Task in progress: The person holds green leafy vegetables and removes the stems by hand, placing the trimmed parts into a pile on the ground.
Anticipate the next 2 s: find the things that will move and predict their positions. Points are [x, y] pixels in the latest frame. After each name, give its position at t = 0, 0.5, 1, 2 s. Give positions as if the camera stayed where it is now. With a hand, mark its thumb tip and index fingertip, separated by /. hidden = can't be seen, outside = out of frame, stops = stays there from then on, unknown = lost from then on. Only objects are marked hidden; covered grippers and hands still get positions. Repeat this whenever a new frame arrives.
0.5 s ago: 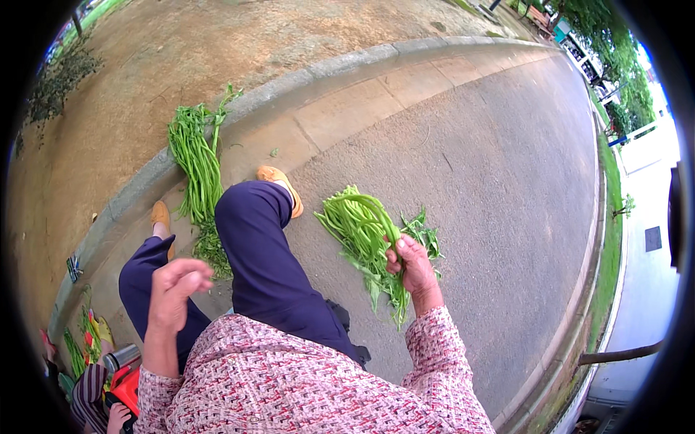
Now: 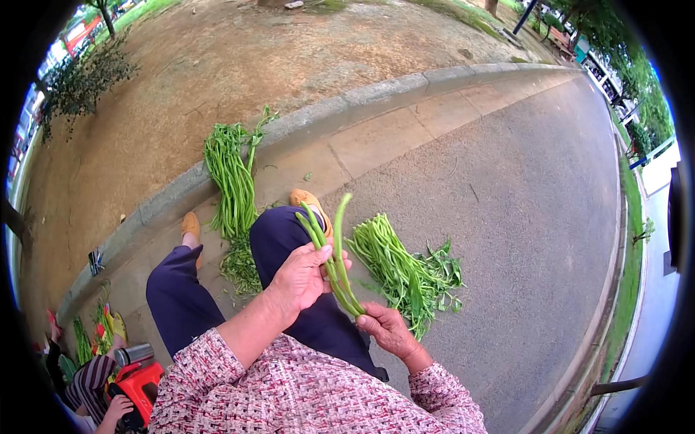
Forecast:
left hand: [327, 244]/[340, 244] [331, 245]/[341, 247] [341, 255]/[347, 256] [358, 280]/[362, 278]
right hand: [358, 319]/[351, 312] [360, 325]/[355, 316] [384, 340]/[387, 335] [351, 316]/[363, 280]

